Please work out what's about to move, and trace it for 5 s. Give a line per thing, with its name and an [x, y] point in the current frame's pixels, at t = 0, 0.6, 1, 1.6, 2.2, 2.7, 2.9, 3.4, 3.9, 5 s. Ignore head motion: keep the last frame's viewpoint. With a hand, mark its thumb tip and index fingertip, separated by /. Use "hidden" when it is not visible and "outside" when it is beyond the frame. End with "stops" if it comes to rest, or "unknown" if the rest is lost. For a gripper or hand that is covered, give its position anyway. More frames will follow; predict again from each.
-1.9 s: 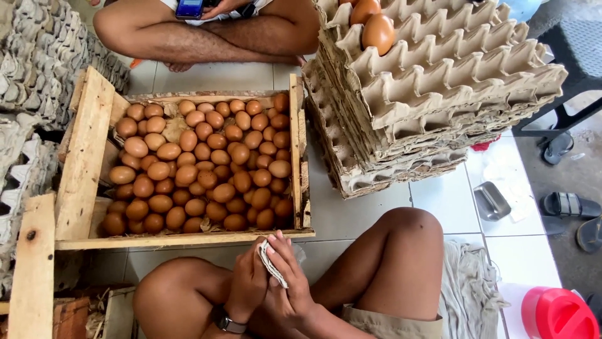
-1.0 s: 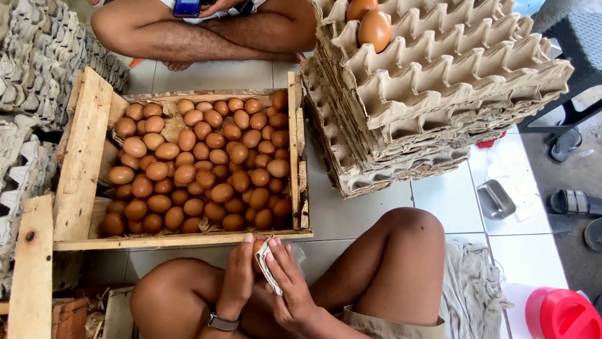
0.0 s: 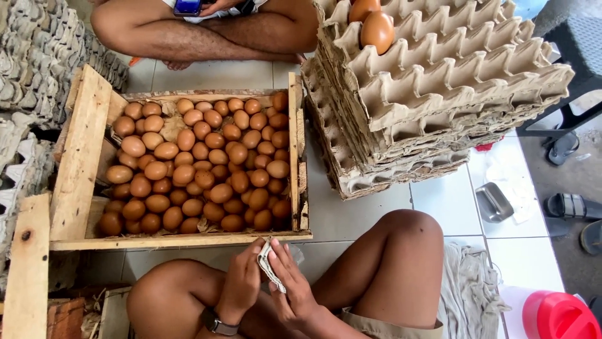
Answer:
brown egg: hidden hidden hidden [278, 268] [280, 256] [364, 224] [433, 65] [395, 54] [392, 63] [392, 63]
small folded beige cloth: [270, 266] [273, 270] [273, 276] [291, 267] [299, 270] [355, 263] [429, 129] [394, 90] hidden [333, 227]
left hand: [258, 248]/[271, 257] [263, 268]/[276, 261] [267, 271]/[274, 252] [281, 278]/[284, 249] [287, 276]/[275, 251] [275, 267]/[269, 235] [271, 252]/[260, 227] [271, 252]/[260, 229] [268, 251]/[258, 229] [232, 203]/[228, 188]
right hand: [273, 283]/[271, 255] [280, 286]/[275, 257] [279, 292]/[275, 259] [291, 283]/[291, 249] [291, 276]/[283, 274] [361, 229]/[357, 214] [404, 79]/[435, 41] [370, 62]/[393, 29] unknown

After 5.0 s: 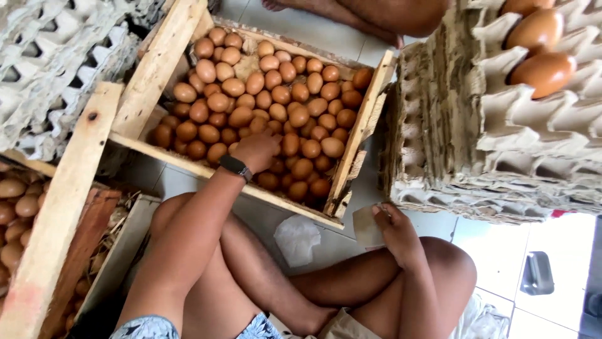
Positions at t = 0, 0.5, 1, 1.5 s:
brown egg: hidden [273, 132] [296, 179] [290, 163]
small folded beige cloth: [369, 226] [361, 227] [374, 211] [311, 171]
left hand: [277, 162]/[279, 146] [285, 142]/[277, 124] [309, 190]/[311, 164] [296, 172]/[298, 151]
right hand: [374, 208]/[371, 211] [357, 215]/[355, 222] [387, 213]/[373, 205] [304, 182]/[302, 167]

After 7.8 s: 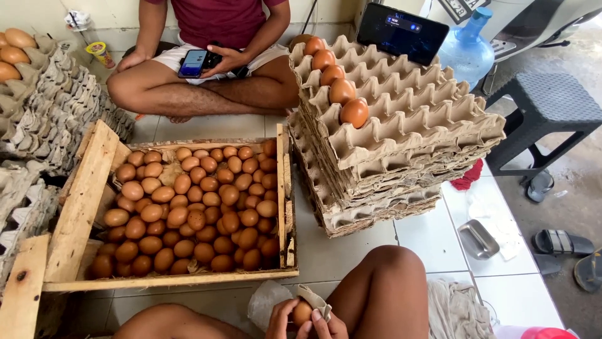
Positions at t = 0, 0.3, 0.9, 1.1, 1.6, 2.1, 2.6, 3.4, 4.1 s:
left hand: [307, 318]/[300, 301] [311, 319]/[303, 299] [307, 318]/[299, 296] [313, 322]/[305, 297] [311, 321]/[302, 301] [310, 319]/[297, 300] [304, 314]/[286, 298] [302, 313]/[288, 298] [307, 318]/[293, 300]
right hand: [315, 312]/[306, 312] [315, 312]/[299, 326] [309, 311]/[304, 327] [312, 307]/[300, 297] [313, 306]/[310, 309] [313, 308]/[301, 302] stops

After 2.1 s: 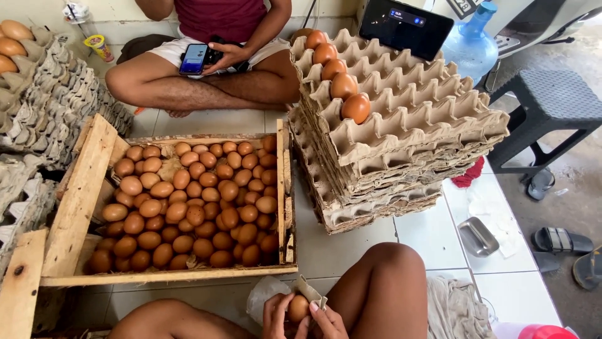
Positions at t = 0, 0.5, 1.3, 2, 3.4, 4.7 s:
left hand: [308, 315]/[295, 296] [302, 310]/[285, 294] [300, 310]/[287, 294] [305, 314]/[292, 296] [293, 307]/[285, 290] [303, 315]/[290, 299]

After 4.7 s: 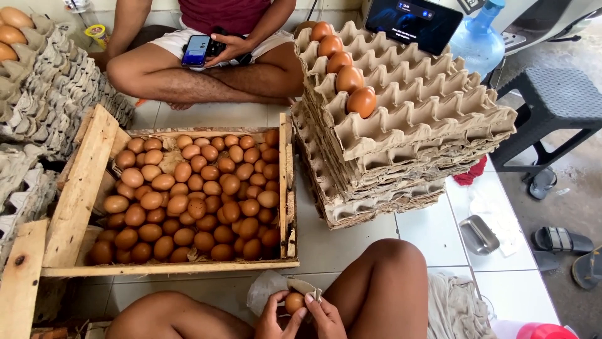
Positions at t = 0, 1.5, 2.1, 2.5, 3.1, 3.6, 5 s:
left hand: [304, 309]/[291, 294] [298, 307]/[285, 288] [313, 318]/[297, 299] [304, 314]/[294, 291] [298, 307]/[285, 287] [294, 305]/[283, 284] [300, 310]/[290, 293]

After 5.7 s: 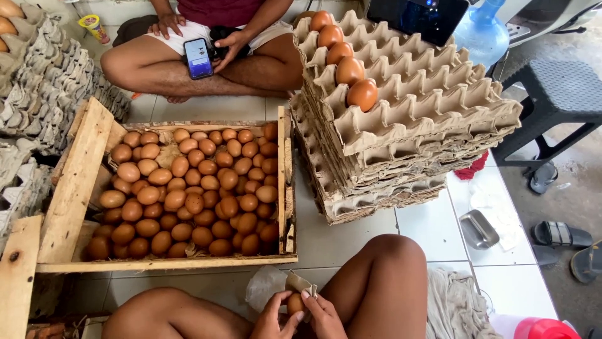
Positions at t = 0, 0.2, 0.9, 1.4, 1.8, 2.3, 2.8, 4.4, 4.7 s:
brown egg: [295, 303] [287, 294] [289, 303] [281, 305] hidden hidden hidden [278, 319] [284, 316]
small folded beige cloth: [301, 284] [301, 284] [300, 287] [294, 296] [289, 308] [278, 319] [280, 319] [283, 313] [288, 304]
left hand: [301, 313]/[294, 293] [293, 303]/[284, 282] [296, 302]/[291, 297] [272, 293]/[284, 296] [271, 298]/[281, 293] [267, 290]/[289, 298] [275, 296]/[289, 289] unknown
right hand: [304, 292]/[297, 297] [302, 294]/[291, 288] [300, 293]/[292, 295] [292, 306]/[284, 284] [289, 317]/[283, 291] [283, 337]/[276, 306] [286, 331]/[278, 305] [290, 322]/[278, 302] [291, 316]/[282, 293]

